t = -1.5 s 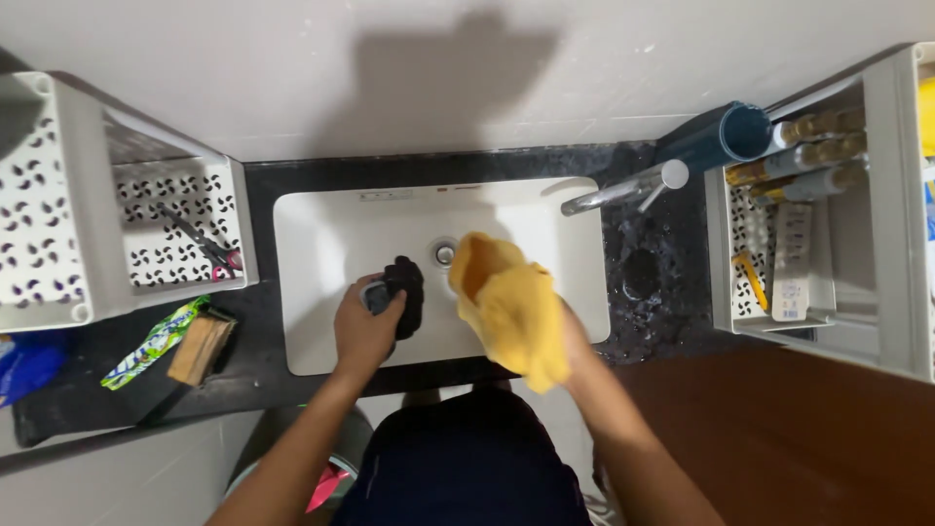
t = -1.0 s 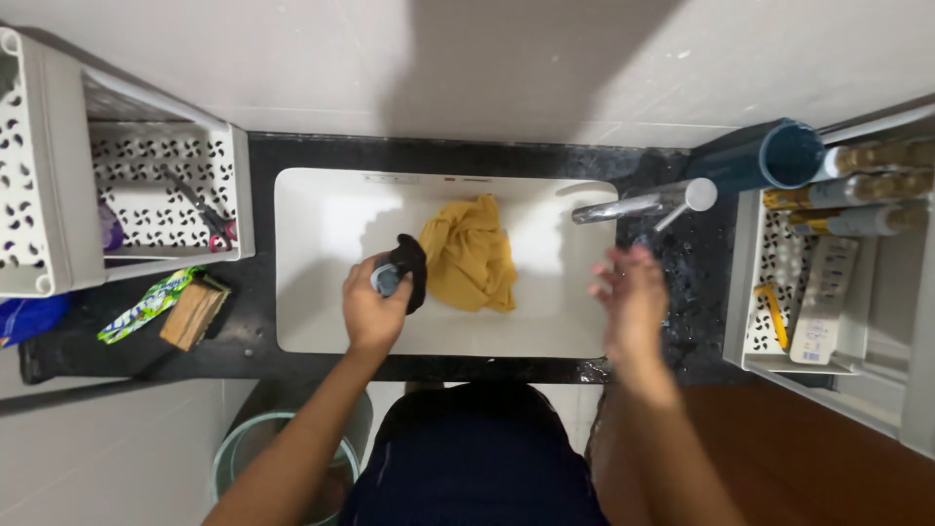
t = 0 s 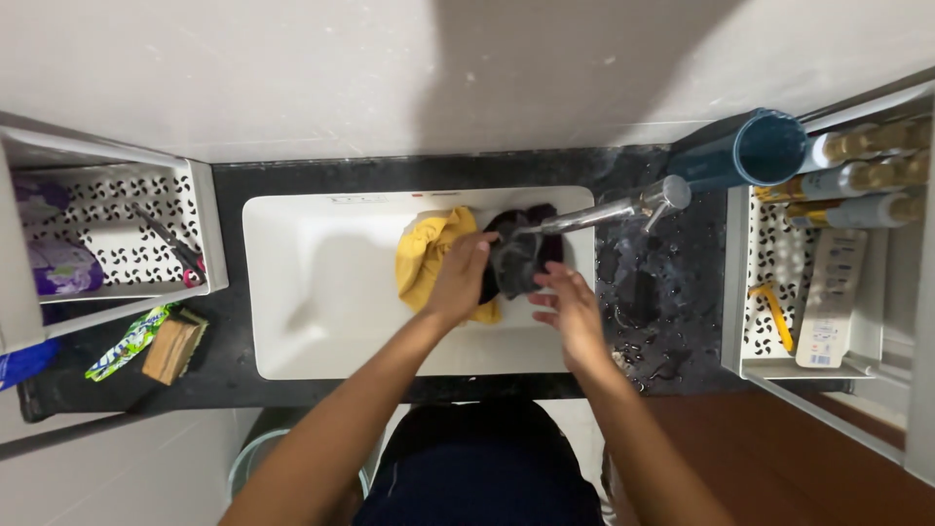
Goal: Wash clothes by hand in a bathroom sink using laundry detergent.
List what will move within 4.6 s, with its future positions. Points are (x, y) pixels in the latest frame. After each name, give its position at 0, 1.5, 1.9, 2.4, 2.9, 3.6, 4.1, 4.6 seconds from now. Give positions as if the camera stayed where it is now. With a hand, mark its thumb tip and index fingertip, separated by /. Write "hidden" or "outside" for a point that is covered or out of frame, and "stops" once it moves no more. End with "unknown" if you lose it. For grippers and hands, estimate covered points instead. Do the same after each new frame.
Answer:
yellow garment: (430, 257) (413, 245) (404, 249) stops
gray underwear with light trim: (514, 260) (460, 277) (440, 275) (451, 293) (400, 302) (432, 281) (398, 286) (358, 285)
black garment: (538, 234) (511, 239) (511, 239) (511, 239) (511, 239) (497, 255) (453, 291) (511, 263)
left hand: (480, 244)/(487, 236) (423, 274)/(398, 263) (420, 275)/(395, 257) (385, 277)/(391, 282) (329, 274)/(343, 284) (450, 333)/(441, 330) (430, 291)/(440, 283) (364, 287)/(353, 289)
right hand: (555, 277)/(546, 267) (548, 215)/(530, 214) (477, 270)/(486, 249) (550, 269)/(538, 278) (568, 279)/(565, 300) (489, 271)/(506, 241) (480, 313)/(492, 320) (556, 273)/(547, 254)

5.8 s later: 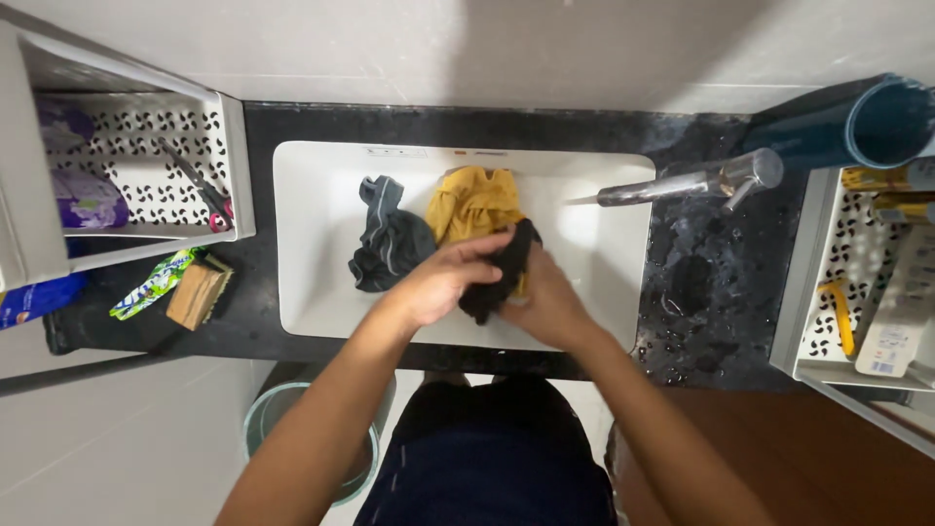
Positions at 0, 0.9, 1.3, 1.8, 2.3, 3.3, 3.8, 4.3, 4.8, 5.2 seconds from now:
black garment: (500, 272) (503, 272) (486, 285) (503, 271) (481, 262) (496, 261) (524, 285) (495, 257) (563, 251) (577, 243)
left hand: (492, 270)/(511, 236) (485, 249)/(484, 209) (456, 227)/(469, 229) (412, 312)/(409, 309) (396, 281)/(392, 284) (511, 245)/(517, 247) (551, 352)/(545, 344) (456, 216)/(471, 214) (549, 283)/(551, 282) (527, 331)/(530, 300)
right hand: (502, 296)/(513, 231) (511, 275)/(501, 263) (515, 339)/(534, 333) (589, 308)/(598, 309) (576, 330)/(594, 330) (529, 284)/(516, 278) (511, 269)/(506, 248) (573, 275)/(559, 260) (608, 265)/(604, 256) (598, 234)/(604, 218)

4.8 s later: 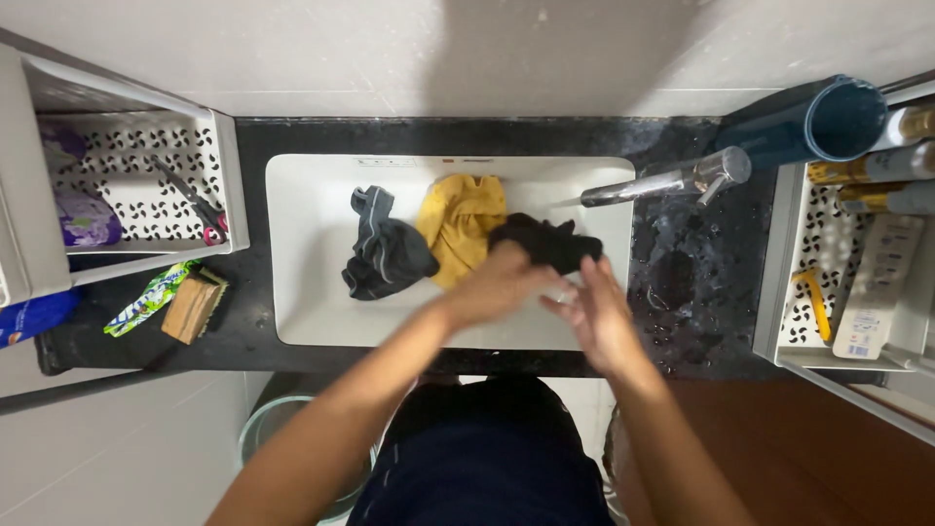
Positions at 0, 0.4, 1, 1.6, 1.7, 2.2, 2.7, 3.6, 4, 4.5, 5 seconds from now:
yellow garment: (459, 225) (459, 225) (446, 231) (466, 273) (480, 253) (482, 254) (458, 266) (476, 304) (466, 276) (443, 295) (475, 365)
black garment: (548, 244) (558, 236) (506, 215) stops
left hand: (538, 283)/(539, 282) (518, 330)/(520, 300) (428, 292)/(413, 258) (464, 233)/(480, 236) (478, 240)/(492, 244) (461, 237)/(460, 242) (399, 241)/(390, 224) (594, 370)/(580, 363) (477, 260)/(478, 275) (403, 269)/(398, 236) (449, 249)/(467, 239)
right hand: (592, 263)/(589, 255) (582, 235)/(586, 220) (485, 266)/(489, 258) (525, 343)/(513, 328) (542, 315)/(552, 273) (562, 274)/(567, 272) (563, 290)/(583, 267) (538, 286)/(520, 258) (499, 260)/(476, 251) (521, 283)/(467, 277) (590, 407)/(544, 381)

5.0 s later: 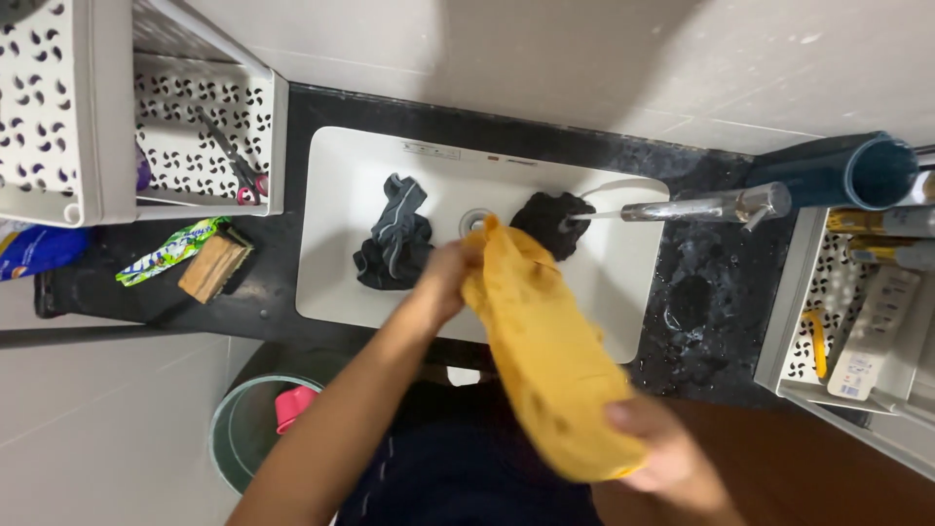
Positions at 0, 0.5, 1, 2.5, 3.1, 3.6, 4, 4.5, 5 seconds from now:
yellow garment: (548, 354) (508, 272) (508, 293) (523, 293) (570, 221) (532, 227) (567, 219) (587, 219) (587, 219)
gray underwear with light trim: (393, 238) (393, 238) (393, 238) (393, 238) (393, 238) (393, 238) (393, 238) (432, 230) (535, 237)
black garment: (552, 224) (552, 224) (552, 224) (552, 224) (531, 233) (519, 239) (512, 242) (505, 249) (516, 275)
left hand: (478, 247)/(496, 240) (463, 247)/(490, 247) (499, 302)/(485, 266) (489, 262)/(484, 275) (502, 251)/(496, 241) (520, 249)/(493, 226) (538, 252)/(521, 239) (437, 260)/(429, 258) (466, 244)/(472, 219)
right hand: (614, 415)/(565, 386) (548, 307)/(578, 264) (544, 265)/(526, 283) (555, 296)/(542, 300) (615, 279)/(644, 253) (538, 253)/(562, 225) (571, 250)/(591, 218) (518, 267)/(529, 233) (583, 264)/(576, 268)

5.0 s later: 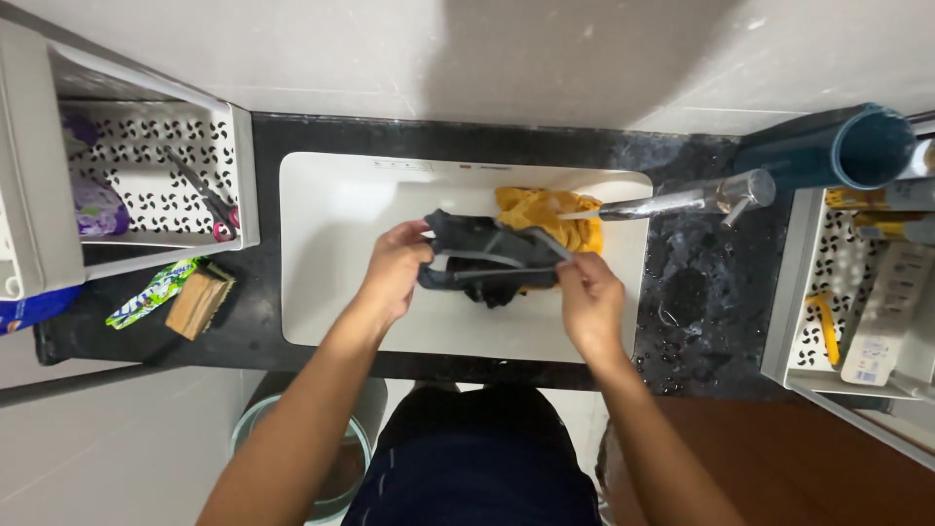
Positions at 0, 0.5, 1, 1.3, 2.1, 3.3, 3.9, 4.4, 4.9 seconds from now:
gray underwear with light trim: (491, 253) (492, 250) (507, 246) (500, 236) (528, 279) (456, 254) (511, 290) (523, 308) (533, 314)
left hand: (434, 257)/(440, 229) (380, 241)/(378, 213) (474, 239)/(481, 219) (467, 235)/(476, 199) (486, 266)/(485, 254) (403, 216)/(448, 198) (503, 299)/(501, 273) (447, 232)/(455, 231) (488, 269)/(479, 285)
right hand: (557, 268)/(551, 272) (628, 256)/(604, 255) (515, 285)/(545, 258) (520, 245)/(523, 237) (576, 244)/(537, 242) (527, 281)/(524, 250) (547, 263)/(522, 267) (580, 297)/(562, 326) (589, 390)/(611, 382)

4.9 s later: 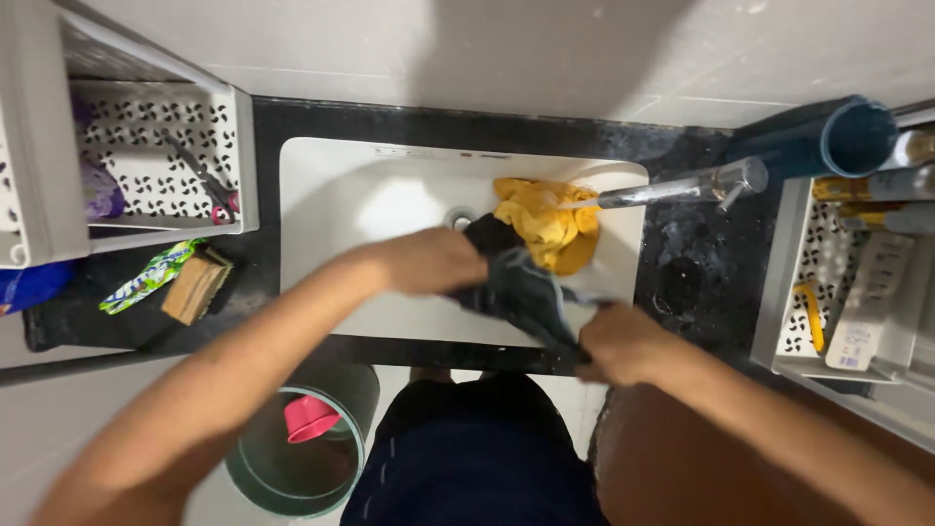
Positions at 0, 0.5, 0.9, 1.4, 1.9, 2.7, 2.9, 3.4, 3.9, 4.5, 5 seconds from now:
gray underwear with light trim: (526, 298) (488, 245) (528, 207) (508, 206) (503, 212) (481, 189) (490, 187) (530, 194) (530, 194) hidden hidden
purple bottle with white cap: (101, 191) (101, 191) (101, 191) (101, 191) (101, 191) (101, 191) (101, 191) (101, 191) (101, 191) (47, 114) (2, 169)
left hand: (481, 255)/(473, 270) (409, 262)/(403, 251) (466, 282)/(464, 267) (521, 196)/(536, 205) (576, 196)/(573, 211) (510, 234)/(504, 216) (502, 217)/(496, 214) (328, 228)/(327, 223) (14, 242)/outside (32, 231)/(22, 225) (41, 218)/outside
right hand: (581, 372)/(602, 364) (617, 299)/(625, 300) (572, 269)/(566, 250) (576, 170)/(570, 183) (591, 218)/(584, 241) (524, 212)/(524, 174) (542, 188)/(541, 177) (371, 226)/(381, 223) (1, 229)/(18, 175) outside/(2, 98) outside

